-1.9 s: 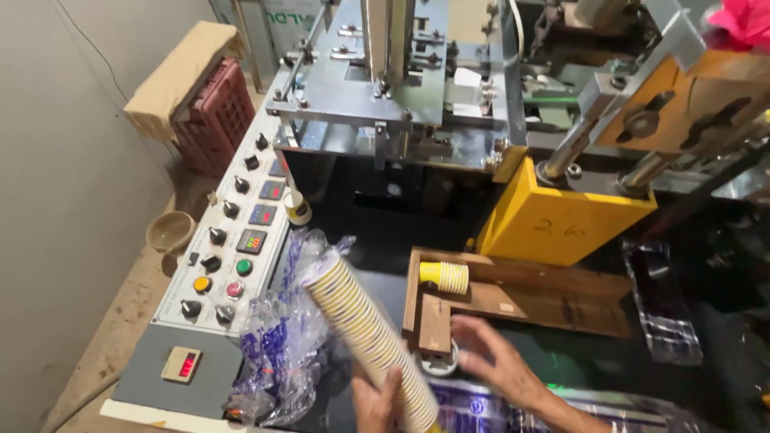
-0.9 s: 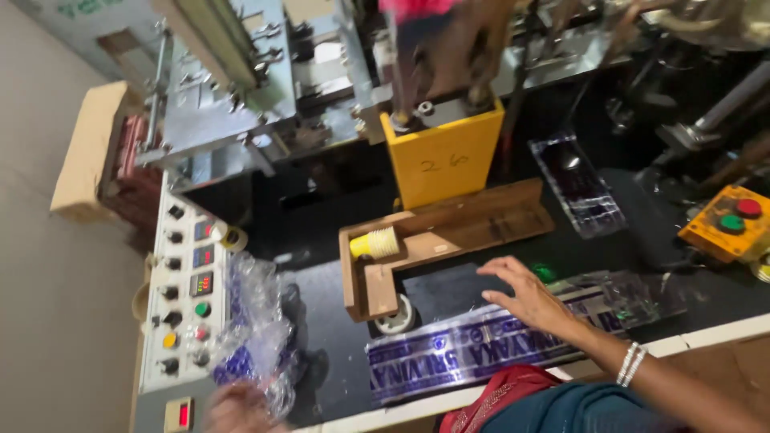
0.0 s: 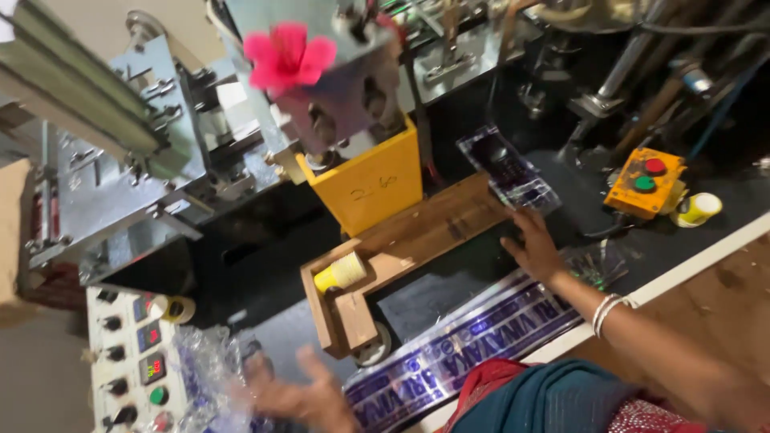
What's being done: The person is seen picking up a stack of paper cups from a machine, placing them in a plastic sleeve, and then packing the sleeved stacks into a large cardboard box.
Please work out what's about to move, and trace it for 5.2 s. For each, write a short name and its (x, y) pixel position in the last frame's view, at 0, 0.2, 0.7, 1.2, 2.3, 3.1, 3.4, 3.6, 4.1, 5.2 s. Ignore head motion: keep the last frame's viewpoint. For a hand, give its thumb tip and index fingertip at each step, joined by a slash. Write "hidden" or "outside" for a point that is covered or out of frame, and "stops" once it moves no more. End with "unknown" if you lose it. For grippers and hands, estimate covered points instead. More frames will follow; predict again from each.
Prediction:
crumpled bundle of plastic sleeves: (217, 379) (217, 379) (324, 309) (269, 356) outside stops
clear plastic sleeve: hidden hidden hidden hidden (358, 283) (392, 290) (402, 259) (406, 254) (431, 265) (432, 318)
right hand: (503, 242)/(507, 210) (514, 259)/(515, 228) (462, 272)/(456, 234) (417, 317)/(396, 269) (412, 260)/(420, 270) (507, 272)/(496, 258) (545, 196)/(548, 185) (561, 173)/(559, 168) (582, 170)/(580, 176) (451, 303)/(441, 267)

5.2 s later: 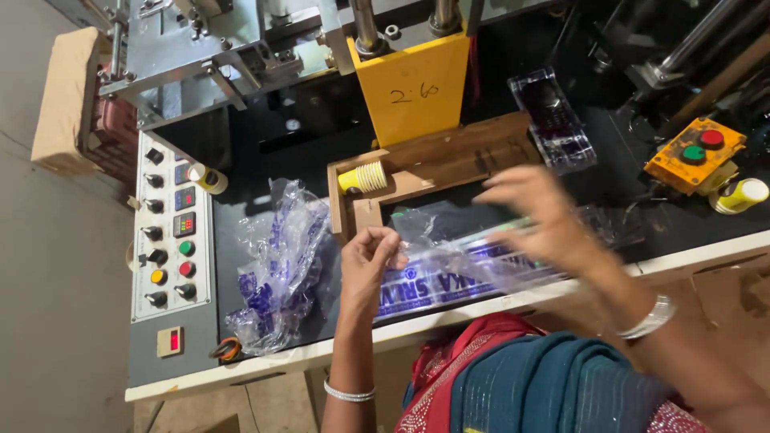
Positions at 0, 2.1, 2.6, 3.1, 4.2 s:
clear plastic sleeve: (469, 250) hidden hidden hidden (486, 258)
long stack of yellow paper cups: hidden outside outside outside (406, 173)
right hand: (494, 238)/(494, 199) outside outside (622, 38)/outside (446, 262)/(435, 236)

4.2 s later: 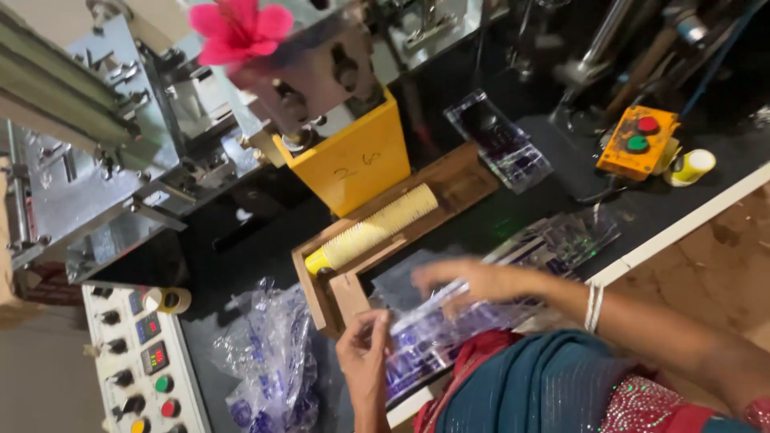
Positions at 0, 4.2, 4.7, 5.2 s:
clear plastic sleeve: (481, 289) hidden hidden (489, 253)
small stack of yellow paper cups: hidden outside outside (427, 68)
right hand: (444, 305)/(424, 278) outside unknown

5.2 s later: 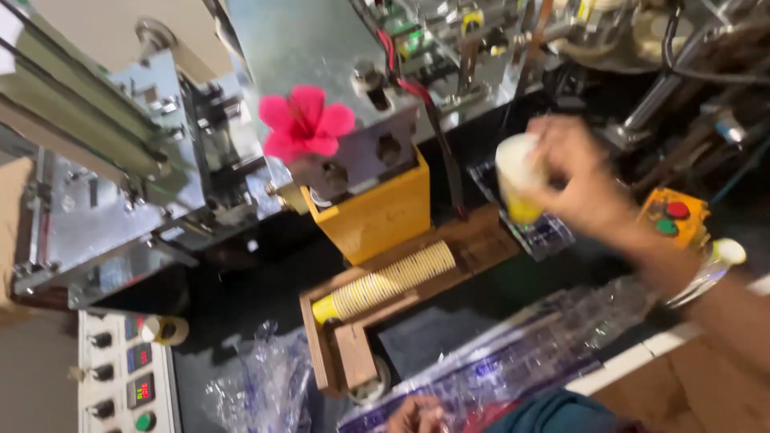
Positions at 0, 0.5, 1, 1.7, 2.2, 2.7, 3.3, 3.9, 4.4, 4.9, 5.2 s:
clear plastic sleeve: (529, 343) (548, 342) (542, 332) (492, 345) (447, 322) (416, 342) (470, 352) (489, 371) (447, 303) (493, 359) (484, 402)
long stack of yellow paper cups: (385, 283) (385, 283) (395, 277) (390, 282) (453, 303) (504, 383) (464, 414) (476, 426) (476, 419) (517, 391) (512, 432)
small stack of yellow paper cups: (521, 178) (464, 251) (469, 243) (564, 236) (585, 239) stops
left hand: (437, 410)/(433, 405) (420, 344)/(421, 345) (455, 289)/(465, 281) (386, 323)/(385, 323) (343, 305)/(345, 309) (347, 295)/(342, 302) (340, 335)/(337, 343) (330, 353)/(326, 360) (471, 406)/(465, 409) (512, 425)/(509, 429) outside
right hand: (517, 182)/(535, 143) (460, 255)/(464, 256) (477, 247)/(477, 236) (545, 239)/(550, 223) (505, 293)/(469, 311) (481, 313)/(438, 316) (419, 367)/(396, 360) (431, 393)/(396, 359) (439, 348)/(417, 354) outside/(556, 420) outside

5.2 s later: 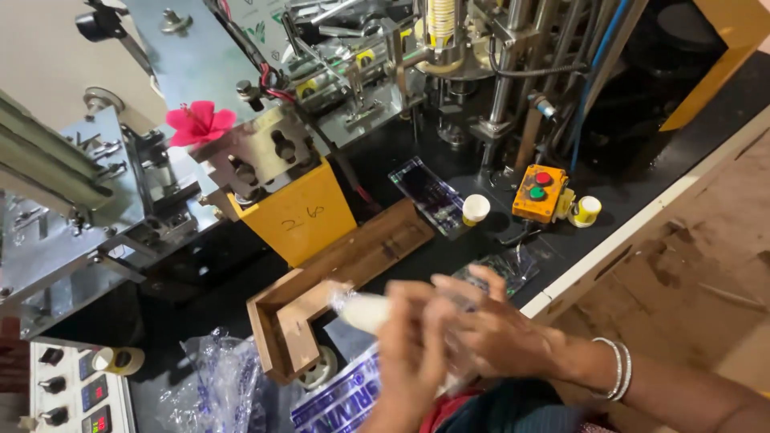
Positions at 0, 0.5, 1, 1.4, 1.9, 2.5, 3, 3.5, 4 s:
clear plastic sleeve: (373, 313) (367, 316) (394, 285) (406, 276) (430, 240) (425, 242) (425, 269) (443, 264) (466, 275)
long stack of yellow paper cups: (385, 319) (369, 325) (377, 298) (386, 290) (414, 263) (412, 277) (405, 300) (427, 290) (449, 285)
left hand: (452, 316)/(440, 303) (308, 283)/(304, 281) (323, 355)/(310, 333) (342, 345)/(325, 315) (395, 335)/(364, 303) (370, 324)/(376, 324) (343, 342)/(342, 345) (388, 337)/(401, 334) (358, 335)/(359, 341)
right hand: (454, 333)/(442, 324) (406, 306)/(394, 297) (427, 253)/(419, 249) (440, 248)/(440, 248) (432, 235)/(451, 198) (413, 250)/(483, 182) (408, 295)/(401, 215) (424, 275)/(433, 225) (481, 279)/(476, 236)

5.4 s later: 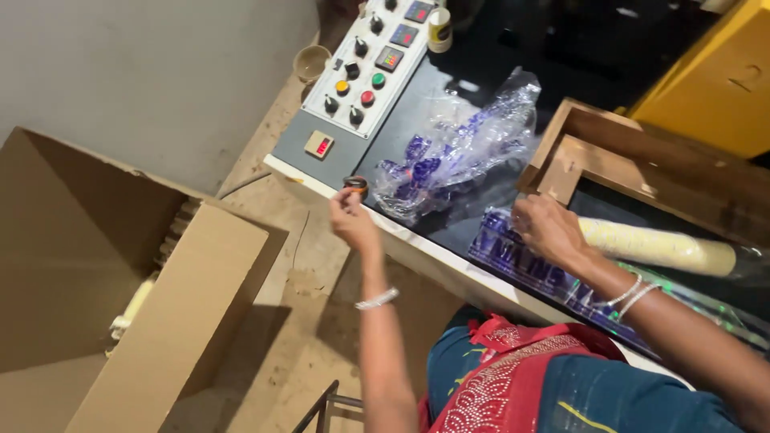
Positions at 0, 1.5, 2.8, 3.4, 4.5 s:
clear plastic sleeve: (656, 247) (693, 290) (696, 270) (696, 270) (715, 282)
long stack of yellow paper cups: (644, 244) (675, 283) (687, 266) (687, 266) (700, 277)
orange rubber band: (354, 192) (520, 257) (567, 249) (584, 303) (551, 226)
left hand: (354, 193)/(350, 192) (529, 242)/(532, 233) (553, 243)/(550, 244) (556, 277)/(556, 271) (531, 248)/(548, 225)
right hand: (524, 231)/(519, 220) (561, 228)/(564, 224) (600, 257)/(574, 249) (581, 311)/(555, 295) (542, 247)/(546, 214)

